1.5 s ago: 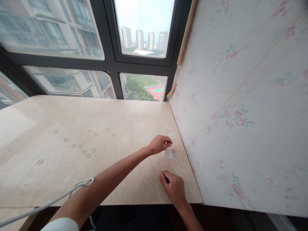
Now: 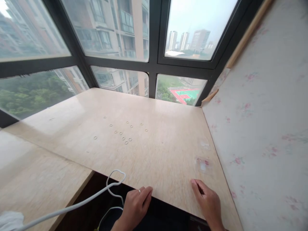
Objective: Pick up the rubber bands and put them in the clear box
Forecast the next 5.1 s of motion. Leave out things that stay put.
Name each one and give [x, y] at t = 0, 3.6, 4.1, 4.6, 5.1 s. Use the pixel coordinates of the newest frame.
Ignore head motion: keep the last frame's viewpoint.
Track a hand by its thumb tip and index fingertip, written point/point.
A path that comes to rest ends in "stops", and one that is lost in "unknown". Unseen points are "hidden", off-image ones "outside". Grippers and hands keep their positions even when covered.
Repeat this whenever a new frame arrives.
thin rubber band: [130, 139] [177, 155] [206, 163] hidden hidden
right hand: [193, 182]/[191, 185] [176, 155]/[175, 158] [207, 165]/[205, 167] [193, 173]/[191, 173] [183, 178]/[183, 178]

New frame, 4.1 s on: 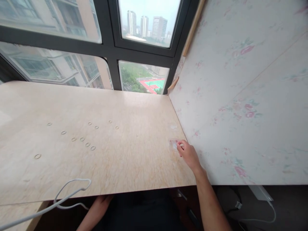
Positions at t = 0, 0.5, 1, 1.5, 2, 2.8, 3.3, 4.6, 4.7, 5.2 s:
thin rubber band: [93, 148] [93, 148] [93, 148] [93, 149] [111, 145] [173, 145] [174, 146] hidden hidden hidden
thin rubber band: [97, 127] [97, 127] [97, 127] [97, 127] [97, 127] [97, 127] [97, 127] [99, 131] [100, 131] [129, 133]
left hand: [116, 189]/[117, 185] [126, 211]/[130, 204] [91, 156]/[89, 151] [92, 149]/[94, 151] [110, 146]/[112, 147] [171, 144]/[172, 146] [169, 143]/[170, 145] [121, 153]/[123, 153] stops
right hand: [178, 145]/[177, 147] [168, 155]/[167, 156] [160, 163]/[161, 162] [160, 162]/[160, 163] [161, 161]/[159, 162] [164, 163]/[162, 165] [163, 162]/[160, 163] unknown

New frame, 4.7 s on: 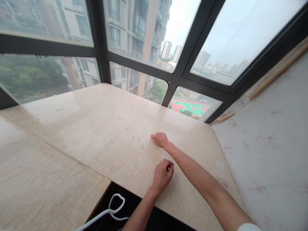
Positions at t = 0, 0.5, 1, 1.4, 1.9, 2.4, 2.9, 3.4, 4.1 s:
thin rubber band: [151, 137] [181, 151] [229, 185] hidden hidden hidden hidden hidden hidden
thin rubber band: [141, 146] [141, 146] [141, 146] [141, 146] [141, 146] [143, 145] [153, 152] [221, 183] hidden
left hand: [172, 167]/[174, 168] [174, 167]/[175, 169] [176, 167]/[175, 167] [176, 167]/[175, 167] [142, 148]/[142, 145] [144, 147]/[144, 146] [154, 153]/[153, 154] [220, 181]/[222, 185] [201, 170]/[201, 171]
right hand: [151, 139]/[152, 138] [184, 152]/[180, 152] [234, 189]/[228, 185] [225, 199]/[218, 193] [223, 199]/[216, 197] [221, 200]/[214, 197] [221, 200]/[212, 198] [224, 200]/[214, 199] [224, 202]/[214, 200]

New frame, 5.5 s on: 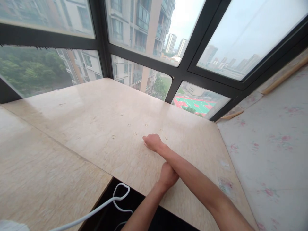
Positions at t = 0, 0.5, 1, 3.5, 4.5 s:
thin rubber band: [144, 138] [164, 147] [218, 173] hidden hidden
thin rubber band: [129, 124] [129, 124] [129, 124] [132, 126] [228, 185]
left hand: [180, 166]/[179, 170] [180, 163]/[181, 165] [181, 161]/[181, 162] [132, 128]/[131, 130] [230, 186]/[228, 188]
right hand: [146, 141]/[146, 142] [166, 150]/[165, 151] [219, 171]/[219, 175] [228, 205]/[214, 205] [229, 200]/[217, 202]

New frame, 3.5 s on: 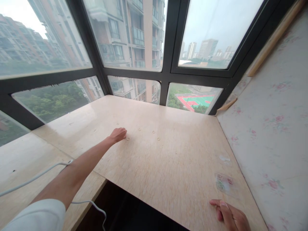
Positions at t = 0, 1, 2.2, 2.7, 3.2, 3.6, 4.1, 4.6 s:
thin rubber band: [126, 133] [224, 181] hidden hidden hidden hidden hidden hidden
thin rubber band: [117, 124] [117, 124] [117, 124] [117, 124] [120, 127] [127, 131] [146, 136] [197, 158]
left hand: [125, 135]/[124, 137] [223, 181]/[222, 184] [160, 157]/[162, 159] [160, 160]/[160, 163] unknown
right hand: [221, 203]/[211, 205] [221, 197]/[211, 201] [184, 168]/[177, 175] [121, 129]/[120, 127] [119, 129]/[120, 127] [128, 130]/[129, 132] [146, 135]/[147, 135] [197, 157]/[197, 159]

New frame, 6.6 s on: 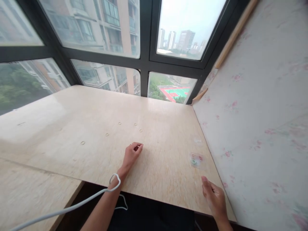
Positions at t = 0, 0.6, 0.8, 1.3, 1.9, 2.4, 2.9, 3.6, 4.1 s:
thin rubber band: [107, 135] [107, 136] [107, 135] [118, 138] [175, 142] [202, 157] [203, 158] hidden hidden
left hand: [142, 145]/[143, 146] [106, 135]/[107, 136] [106, 135]/[107, 137] [116, 139]/[116, 139] [176, 142]/[175, 142] [202, 157]/[202, 159] [202, 159]/[206, 159] [169, 152]/[171, 153] [164, 149]/[165, 153]
right hand: [202, 179]/[209, 195] [196, 181]/[201, 194] [196, 182]/[201, 194] [195, 182]/[198, 192] [197, 178]/[201, 193] [200, 177]/[201, 192] [202, 177]/[202, 191] [190, 167]/[189, 179] [141, 129]/[142, 127]

